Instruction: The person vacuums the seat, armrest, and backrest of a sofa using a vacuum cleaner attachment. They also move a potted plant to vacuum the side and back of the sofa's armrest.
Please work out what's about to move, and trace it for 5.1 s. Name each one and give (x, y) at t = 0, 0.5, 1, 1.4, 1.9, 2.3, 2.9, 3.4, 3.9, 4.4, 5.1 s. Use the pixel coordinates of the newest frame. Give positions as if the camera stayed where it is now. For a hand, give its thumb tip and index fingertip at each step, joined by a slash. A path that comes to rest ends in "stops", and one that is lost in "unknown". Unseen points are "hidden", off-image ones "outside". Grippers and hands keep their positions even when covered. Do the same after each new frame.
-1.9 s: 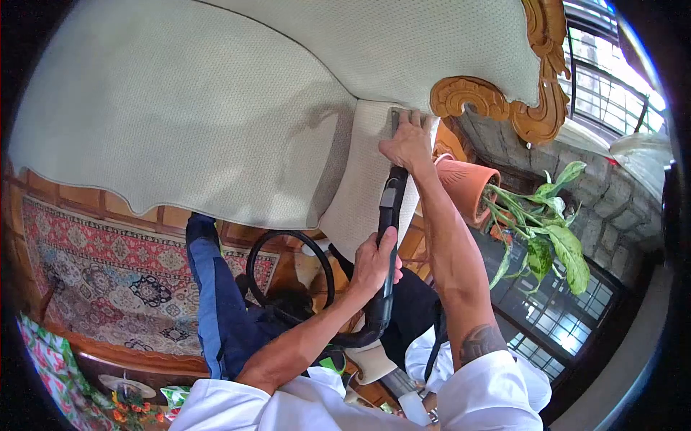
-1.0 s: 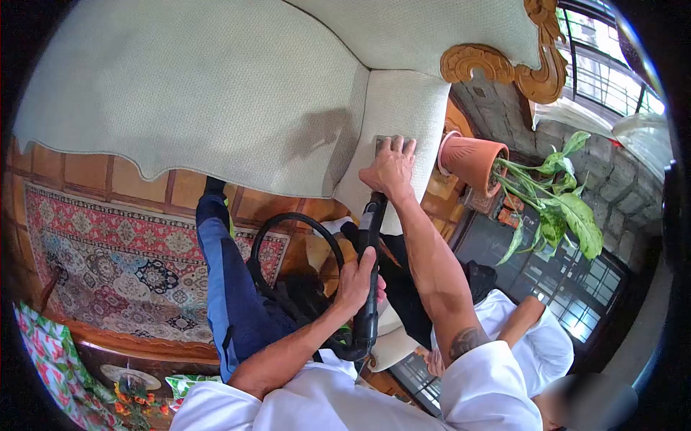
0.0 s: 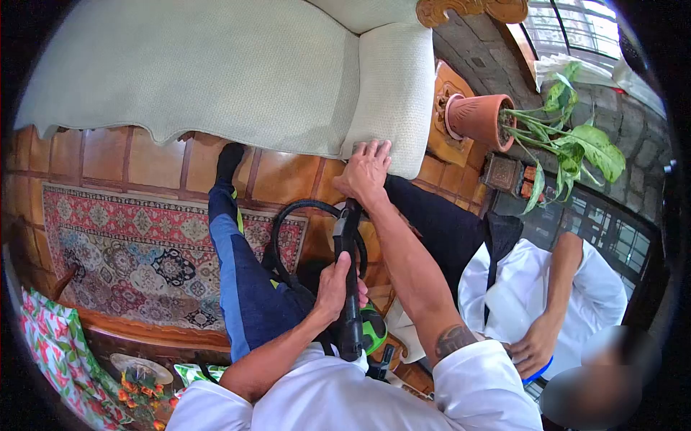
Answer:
black vacuum wand with clear upholstery nozzle and hose: (345, 235) (366, 211) (418, 97) (372, 117) (422, 203) (374, 240) (425, 111) (416, 90) (417, 86) (405, 99) (399, 135)
left hand: (342, 249)/(356, 272) (370, 249)/(368, 259) (418, 113)/(415, 139) (389, 69)/(366, 76) (481, 155)/(457, 136) (399, 173)/(358, 125) (437, 57)/(430, 23) (435, 46)/(413, 23) (429, 41)/(404, 25) (416, 49)/(394, 32) (408, 81)/(390, 66)
right hand: (346, 172)/(367, 143) (367, 134)/(391, 92) (390, 173)/(392, 160) (363, 215)/(370, 212) (364, 311)/(371, 297) (378, 322)/(388, 312) (430, 200)/(435, 192) (439, 166)/(440, 164) (446, 170)/(446, 169) (432, 184)/(433, 180) (421, 230)/(424, 225)

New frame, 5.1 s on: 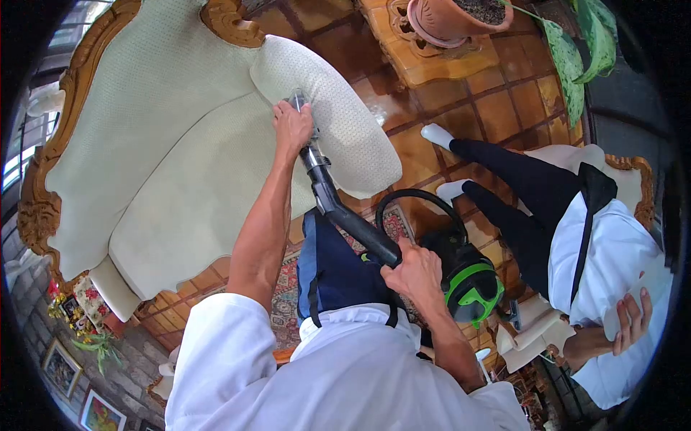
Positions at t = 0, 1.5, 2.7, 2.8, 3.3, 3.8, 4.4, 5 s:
black vacuum wand with clear upholstery nozzle and hose: (323, 189) (363, 259) (382, 232) (366, 193) (336, 120) (345, 136) (361, 181) (385, 230)
left hand: (309, 102)/(288, 105) (355, 177)/(333, 167) (364, 144)/(331, 123) (334, 103)/(309, 85) (298, 43)/(277, 35) (310, 61)/(291, 50) (332, 103)/(312, 89) (363, 153)/(342, 134)
right hand: (389, 265)/(402, 250) (407, 326)/(419, 315) (421, 293)/(428, 278) (412, 261)/(417, 243) (386, 190)/(388, 181) (395, 201)/(400, 197) (405, 248)/(411, 240) (420, 292)/(425, 277)

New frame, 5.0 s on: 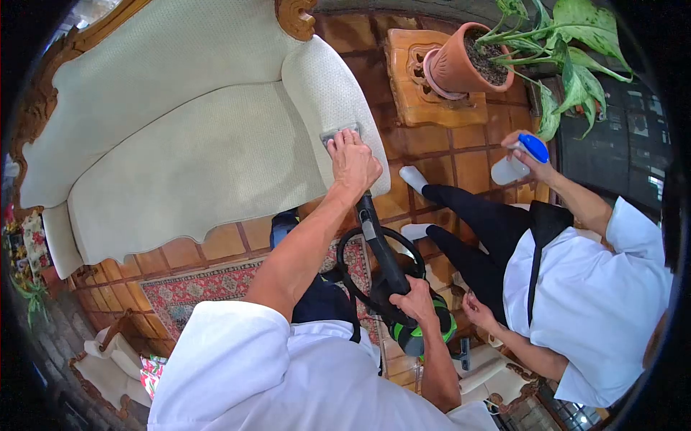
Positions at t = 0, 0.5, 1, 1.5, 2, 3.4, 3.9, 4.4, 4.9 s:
black vacuum wand with clear upholstery nozzle and hose: (370, 228) (375, 256) (379, 273) (382, 293) (381, 213) (399, 166) (412, 208) (412, 241) (410, 254)
left hand: (366, 154)/(353, 134) (377, 186)/(361, 161) (381, 205)/(366, 181) (384, 237)/(373, 214) (388, 140)/(373, 111) (386, 110)/(376, 100) (400, 148)/(385, 135) (401, 179)/(388, 161) (404, 196)/(390, 175)
right hand: (392, 296)/(397, 284) (396, 319)/(400, 306) (396, 332)/(404, 320) (395, 352)/(401, 341) (392, 301)/(398, 287) (427, 242)/(428, 240) (438, 276)/(439, 274) (433, 303)/(434, 300) (430, 316)/(429, 311)

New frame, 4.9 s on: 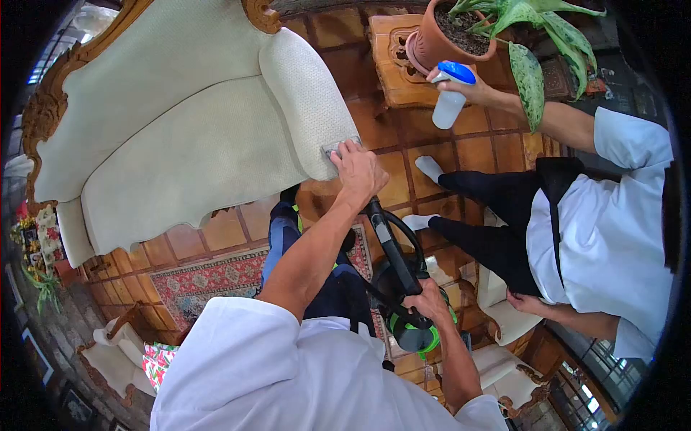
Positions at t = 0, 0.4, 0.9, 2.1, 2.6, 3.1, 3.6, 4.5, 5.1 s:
black vacuum wand with clear upholstery nozzle and hose: (381, 228) (388, 249) (423, 198) (213, 76) (232, 102) (300, 77) (279, 123) (261, 133) (316, 97)
left hand: (373, 168)/(357, 147) (384, 195)/(369, 175) (418, 209)/(393, 170) (223, 150)/(220, 126) (252, 144)/(243, 135) (327, 116)/(310, 112) (318, 142)/(300, 150) (305, 142)/(292, 154) (362, 132)/(346, 138)
right hand: (407, 300)/(409, 295) (414, 321)/(414, 317) (421, 298)/(424, 289) (322, 154)/(334, 122) (320, 168)/(336, 127) (328, 85)/(341, 84) (309, 89)/(319, 84) (337, 87)/(331, 109) (340, 37)/(332, 41)

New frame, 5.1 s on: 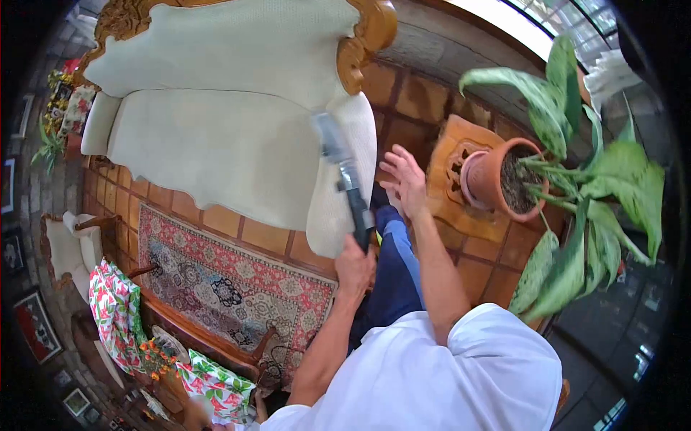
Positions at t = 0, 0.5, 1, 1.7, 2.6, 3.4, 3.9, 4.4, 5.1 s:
black vacuum wand with clear upholstery nozzle and hose: (352, 189) (402, 174) (406, 165) (402, 200) (391, 248) (377, 292) (358, 310) (351, 311) (349, 311)
left hand: (369, 243)/(355, 240) (405, 230)/(394, 232) (422, 208)/(414, 207) (415, 250)/(402, 247) (398, 296)/(387, 291) (380, 339)/(372, 332) (353, 353)/(343, 340) stops
right hand: (401, 156)/(396, 145) (394, 144)/(402, 110) (389, 138)/(385, 105) (390, 172)/(385, 136) (382, 220)/(384, 180) (369, 267)/(376, 228) (359, 282)/(371, 245) (348, 275)/(362, 242) (346, 273)/(357, 235)

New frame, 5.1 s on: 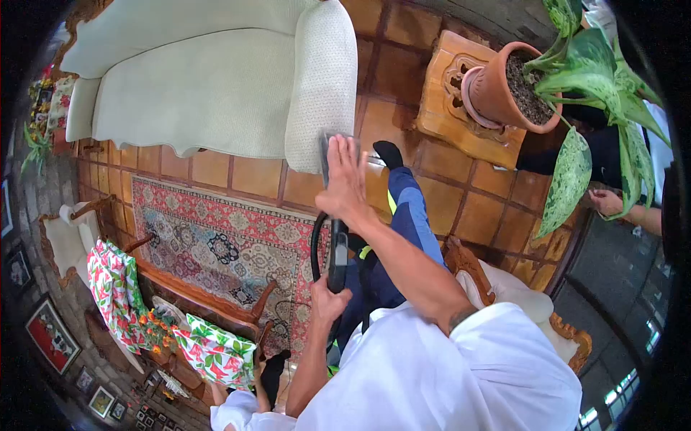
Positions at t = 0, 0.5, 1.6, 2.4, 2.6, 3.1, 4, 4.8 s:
black vacuum wand with clear upholstery nozzle and hose: (338, 237) (333, 256) (329, 248) (317, 255) (312, 248) (323, 280) (405, 129) (364, 242)
left hand: (346, 289)/(339, 278) (340, 300)/(336, 292) (341, 289)/(336, 286) (331, 298)/(328, 293) (330, 292)/(328, 288) (338, 323)/(334, 316) (397, 172)/(379, 147) (344, 283)/(329, 263)
right hand: (329, 185)/(337, 135) (320, 205)/(332, 161) (313, 192)/(322, 150) (300, 179)/(310, 142) (297, 183)/(306, 148) (306, 233)/(314, 187) (400, 89)/(422, 66) (362, 200)/(407, 143)

